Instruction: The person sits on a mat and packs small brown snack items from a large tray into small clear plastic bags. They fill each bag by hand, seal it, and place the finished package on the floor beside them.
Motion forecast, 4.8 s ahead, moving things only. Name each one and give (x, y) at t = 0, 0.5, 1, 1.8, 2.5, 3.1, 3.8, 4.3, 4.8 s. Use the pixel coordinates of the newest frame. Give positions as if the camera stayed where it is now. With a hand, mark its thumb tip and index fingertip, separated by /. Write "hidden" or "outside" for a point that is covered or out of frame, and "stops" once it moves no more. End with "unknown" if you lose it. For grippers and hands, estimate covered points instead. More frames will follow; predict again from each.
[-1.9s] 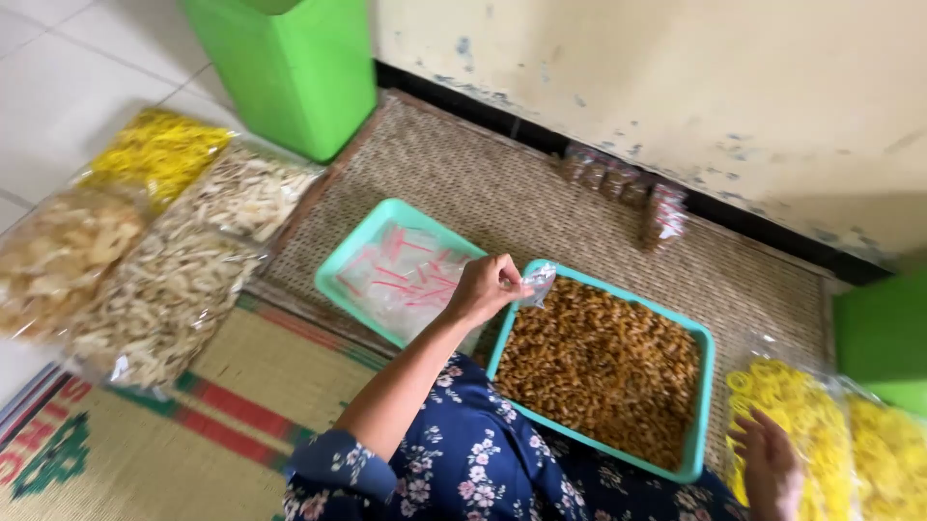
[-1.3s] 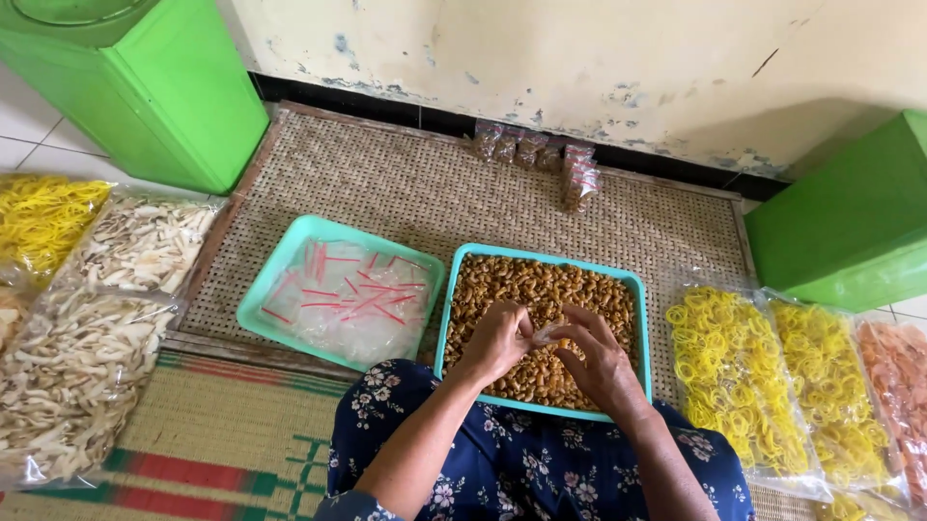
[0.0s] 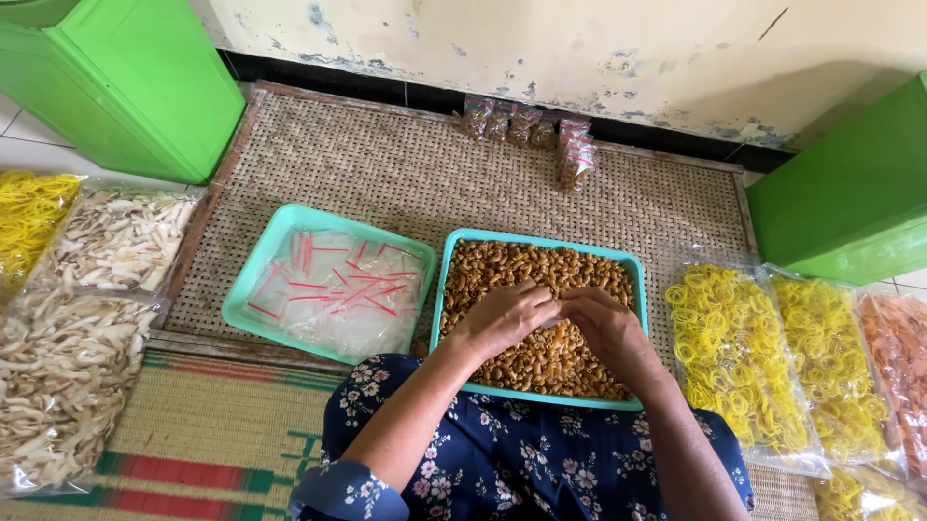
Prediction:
small clear plastic zip bag: (555, 317) (546, 296) (552, 302) stops
right hand: (568, 315)/(557, 309) (560, 363)/(573, 316) (552, 350)/(551, 329) (562, 303)/(553, 293) (585, 355)/(591, 329) (554, 364)/(560, 334) (560, 309)/(558, 297) (597, 334)/(610, 298) (568, 331)/(577, 302)

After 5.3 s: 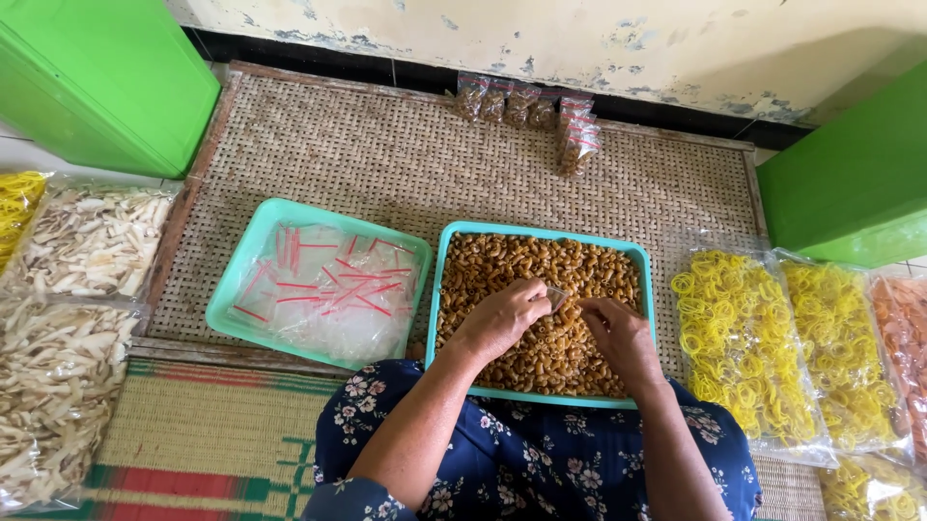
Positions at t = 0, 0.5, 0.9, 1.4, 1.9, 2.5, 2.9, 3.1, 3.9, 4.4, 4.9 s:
right hand: (585, 314)/(578, 305) (574, 307)/(569, 283) (565, 342)/(579, 303) (568, 335)/(561, 322) (559, 298)/(552, 288) (573, 365)/(584, 329) (561, 343)/(565, 324) (565, 343)/(564, 327) (575, 325)/(577, 299) (558, 351)/(567, 326) (578, 329)/(574, 317)

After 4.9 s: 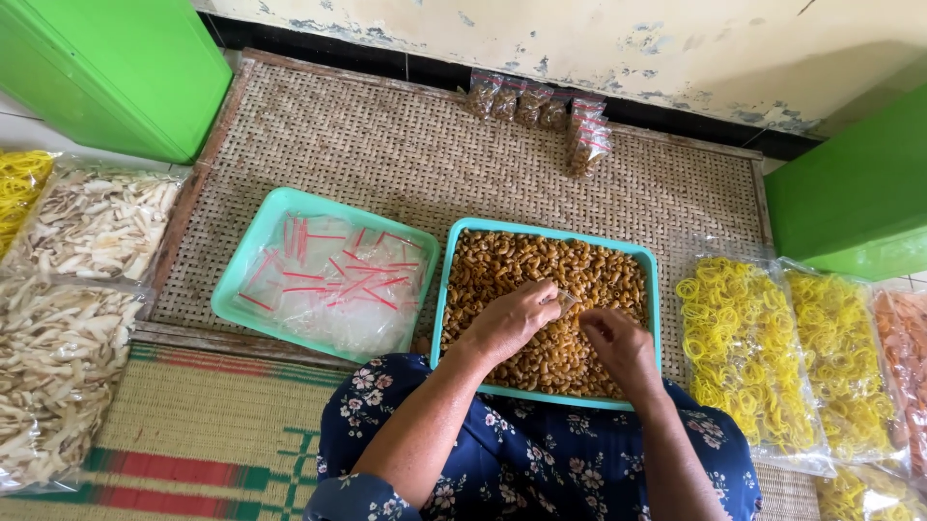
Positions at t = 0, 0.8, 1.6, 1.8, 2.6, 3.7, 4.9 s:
right hand: (584, 331)/(580, 320) (577, 375)/(594, 342) (575, 340)/(571, 324) (590, 321)/(584, 307) (558, 348)/(571, 317) (584, 321)/(586, 291) (576, 338)/(574, 328)

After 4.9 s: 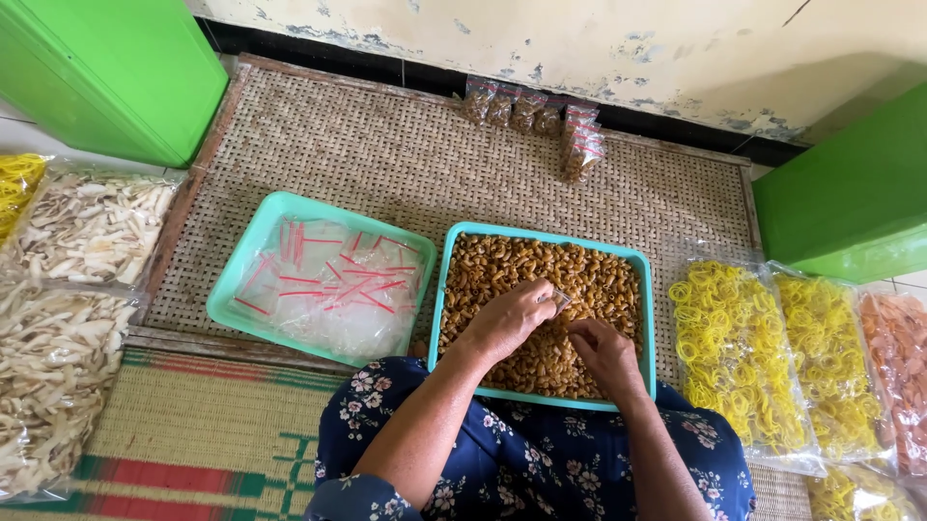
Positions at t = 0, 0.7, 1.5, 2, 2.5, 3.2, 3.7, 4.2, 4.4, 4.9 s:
right hand: (571, 339)/(569, 329) (595, 317)/(603, 289) (584, 326)/(581, 312) (565, 307)/(559, 285) (588, 364)/(606, 332) (589, 329)/(584, 320) (580, 314)/(578, 293) (575, 368)/(589, 340) (569, 352)/(576, 328) (585, 329)/(581, 320)

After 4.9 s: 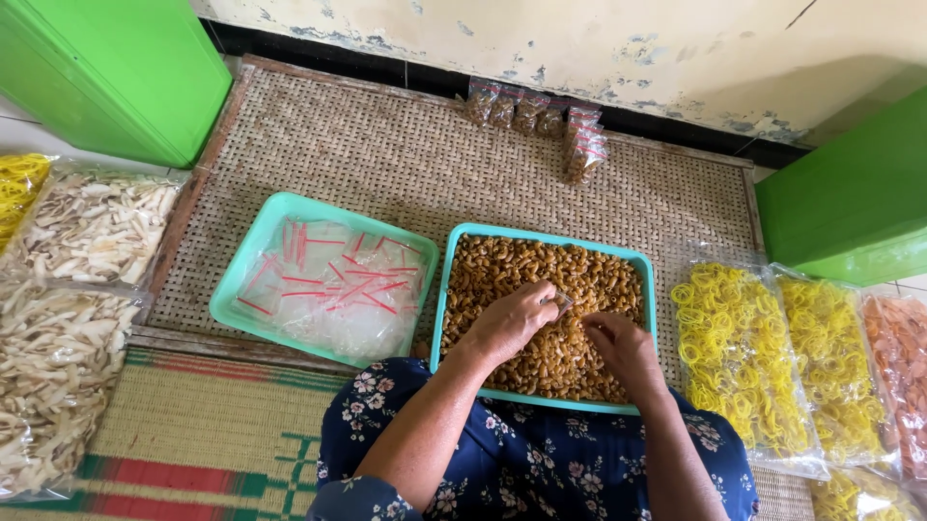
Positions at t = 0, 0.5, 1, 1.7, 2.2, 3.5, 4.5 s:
left hand: (539, 317)/(547, 321) (537, 311)/(550, 318) (540, 314)/(545, 325) (558, 314)/(559, 319) (545, 314)/(550, 321) stops
right hand: (587, 330)/(583, 322) (587, 320)/(587, 303) (566, 347)/(572, 330) (576, 310)/(572, 296) (590, 378)/(602, 350) (579, 319)/(579, 305) (578, 342)/(575, 330)

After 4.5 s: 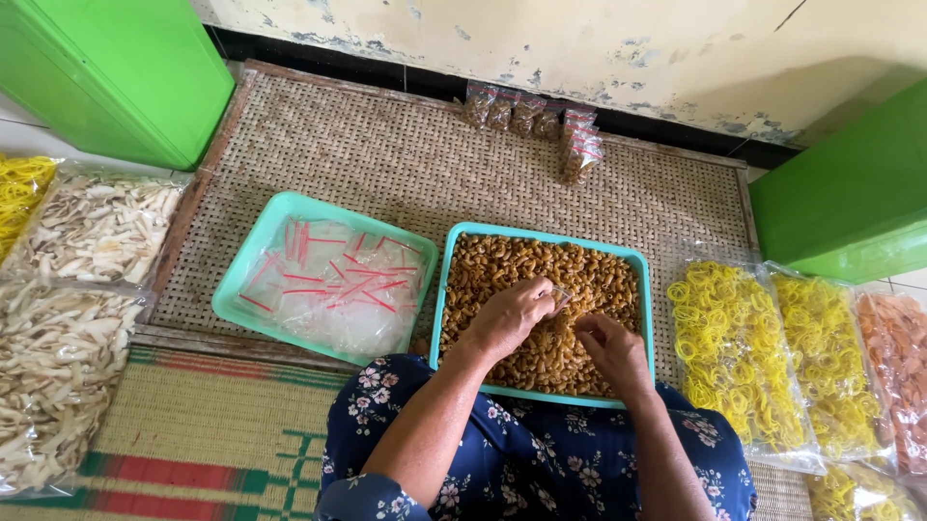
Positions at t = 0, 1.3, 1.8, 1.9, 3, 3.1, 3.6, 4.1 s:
right hand: (576, 338)/(572, 327) (570, 353)/(569, 342) (569, 307)/(568, 290) (577, 311)/(578, 294) (584, 327)/(581, 316) (577, 312)/(575, 299) (576, 347)/(592, 313) (568, 344)/(567, 332)

